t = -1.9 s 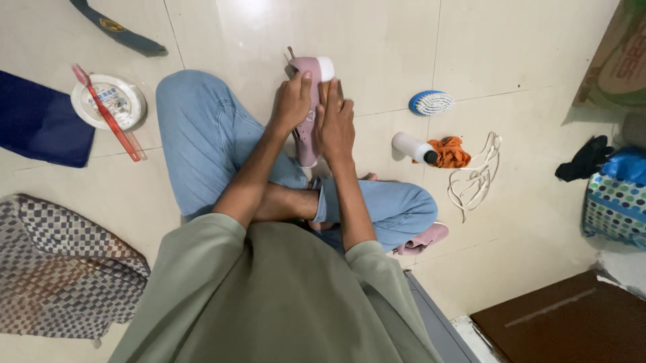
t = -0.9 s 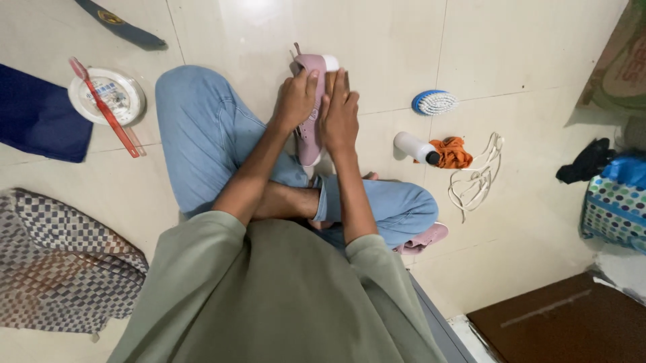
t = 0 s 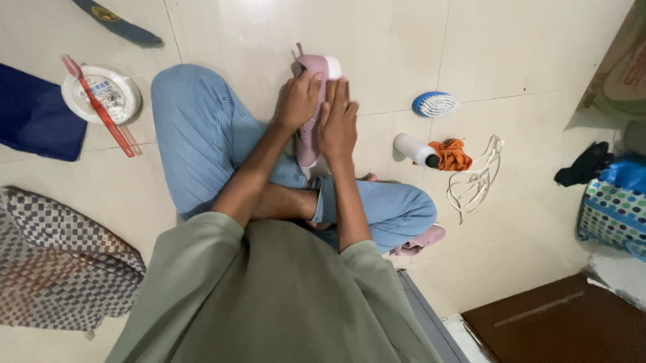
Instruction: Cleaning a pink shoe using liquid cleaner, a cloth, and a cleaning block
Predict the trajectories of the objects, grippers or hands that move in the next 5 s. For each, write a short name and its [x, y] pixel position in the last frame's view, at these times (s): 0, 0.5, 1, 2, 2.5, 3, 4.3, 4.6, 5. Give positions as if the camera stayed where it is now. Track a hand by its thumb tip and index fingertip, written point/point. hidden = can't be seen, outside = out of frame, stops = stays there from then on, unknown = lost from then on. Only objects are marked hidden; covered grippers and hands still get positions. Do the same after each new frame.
brown wooden cleaning block: [336, 95] [338, 62] [326, 148] [330, 128] [334, 106] [328, 134] [339, 90] [343, 63] [362, 85]
left hand: [319, 74]/[314, 85] [322, 74]/[314, 85] [312, 74]/[306, 84] [318, 73]/[311, 83] [316, 71]/[308, 84] [315, 70]/[308, 85] [318, 71]/[311, 82] [316, 68]/[314, 65] [331, 92]/[330, 79]
right hand: [324, 100]/[343, 74] [328, 66]/[343, 40] [316, 151]/[333, 129] [322, 134]/[338, 111] [325, 110]/[342, 89] [318, 140]/[336, 124] [331, 95]/[344, 80] [340, 60]/[345, 51] [356, 94]/[373, 67]

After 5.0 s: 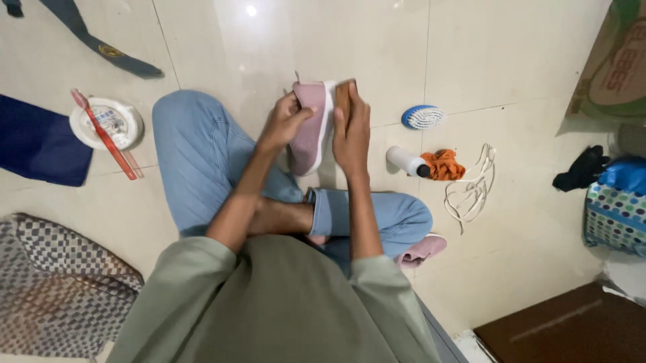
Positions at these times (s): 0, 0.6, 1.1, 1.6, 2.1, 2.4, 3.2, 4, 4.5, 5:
pink shoe with white sole: [312, 126] [321, 127] [320, 141] [312, 112] [294, 87] [298, 83] [295, 86] [296, 84] stops
brown wooden cleaning block: [344, 101] [342, 156] [353, 149] [332, 136] [315, 76] [318, 109] [314, 92] [318, 105] [312, 152] [313, 138]
left hand: [318, 110]/[317, 98] [315, 136]/[317, 144] [321, 134]/[323, 133] [301, 90]/[301, 115] [295, 50]/[293, 66] [291, 43]/[290, 59] [286, 55]/[284, 57] stops
right hand: [339, 110]/[353, 84] [327, 164]/[351, 146] [338, 157]/[360, 137] [321, 143]/[339, 126] [304, 86]/[319, 60] [310, 117]/[323, 93] [306, 97]/[319, 77] [307, 112]/[324, 93] [300, 157]/[317, 142] [301, 143]/[321, 128]

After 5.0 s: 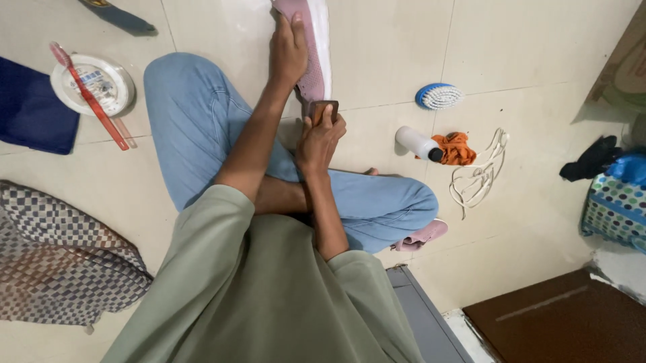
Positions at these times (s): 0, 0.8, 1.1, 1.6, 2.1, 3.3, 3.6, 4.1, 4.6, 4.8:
pink shoe with white sole: [313, 55] [314, 61] [315, 58] [315, 56] [313, 58] [312, 58] [308, 74] [316, 103] stops
brown wooden cleaning block: [323, 115] [319, 137] [327, 114] [332, 107] [333, 92] [332, 84] [327, 69] [333, 129] [340, 58] [339, 78]
left hand: [297, 17]/[297, 22] [295, 13]/[295, 12] [295, 17]/[296, 22] [296, 14]/[295, 16] [296, 19]/[297, 24] [297, 23]/[302, 32] [292, 40]/[295, 50] [309, 67]/[308, 75] stops
right hand: [310, 119]/[333, 104] [305, 141]/[326, 128] [313, 118]/[336, 104] [318, 113]/[343, 95] [321, 99]/[340, 80] [319, 87]/[334, 67] [318, 73]/[331, 52] [326, 134]/[338, 113] [329, 63]/[345, 39] [329, 84]/[344, 59]

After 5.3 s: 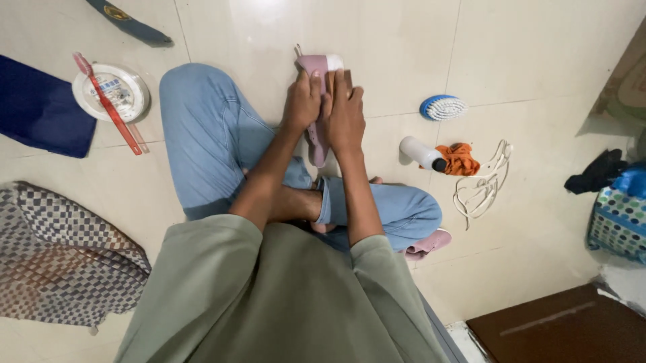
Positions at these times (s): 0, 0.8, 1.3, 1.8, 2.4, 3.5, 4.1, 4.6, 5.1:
brown wooden cleaning block: [338, 86] [337, 119] [336, 55] [335, 117] [335, 51] [340, 53] [339, 118] [341, 52] [339, 92]
right hand: [327, 94]/[339, 71] [327, 127]/[338, 104] [324, 66]/[336, 39] [325, 126]/[338, 104] [324, 58]/[335, 35] [331, 56]/[341, 35] [331, 124]/[344, 101] [332, 55]/[342, 36] [328, 98]/[340, 75]

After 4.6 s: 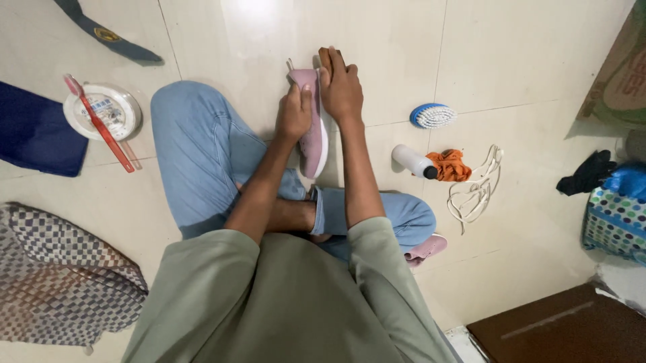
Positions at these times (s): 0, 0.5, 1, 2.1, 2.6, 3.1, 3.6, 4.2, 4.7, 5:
brown wooden cleaning block: [330, 65] [328, 104] [327, 100] [326, 150] [331, 89] [325, 155] [331, 120] [328, 149] [335, 135] [343, 94]
right hand: [321, 68]/[331, 49] [318, 111]/[329, 88] [315, 108]/[327, 84] [314, 157]/[328, 137] [320, 95]/[334, 77] [314, 159]/[330, 143] [320, 125]/[334, 109] [318, 159]/[328, 138] [326, 147]/[330, 125] [335, 105]/[337, 83]

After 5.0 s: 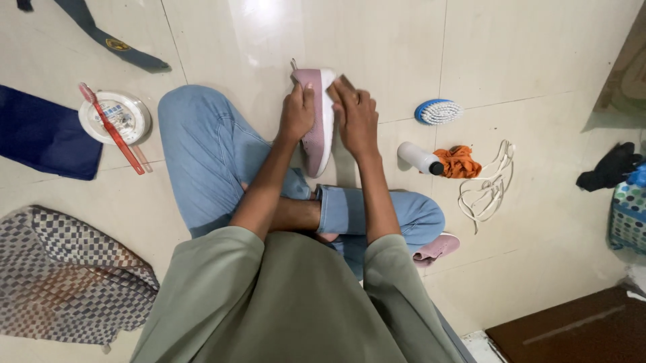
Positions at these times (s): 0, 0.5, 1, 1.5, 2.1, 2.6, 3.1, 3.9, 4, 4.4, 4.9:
brown wooden cleaning block: [343, 93] [331, 134] [324, 171] [332, 143] [322, 173] [330, 132] [330, 111] [330, 131] [330, 114] [332, 86] [327, 147]
right hand: [335, 105]/[336, 82] [320, 141]/[331, 122] [313, 176]/[325, 158] [318, 145]/[336, 131] [306, 174]/[327, 165] [313, 133]/[333, 120] [314, 115]/[334, 100] [312, 133]/[336, 118] [313, 118]/[334, 102] [313, 90]/[334, 74] [315, 153]/[330, 137]

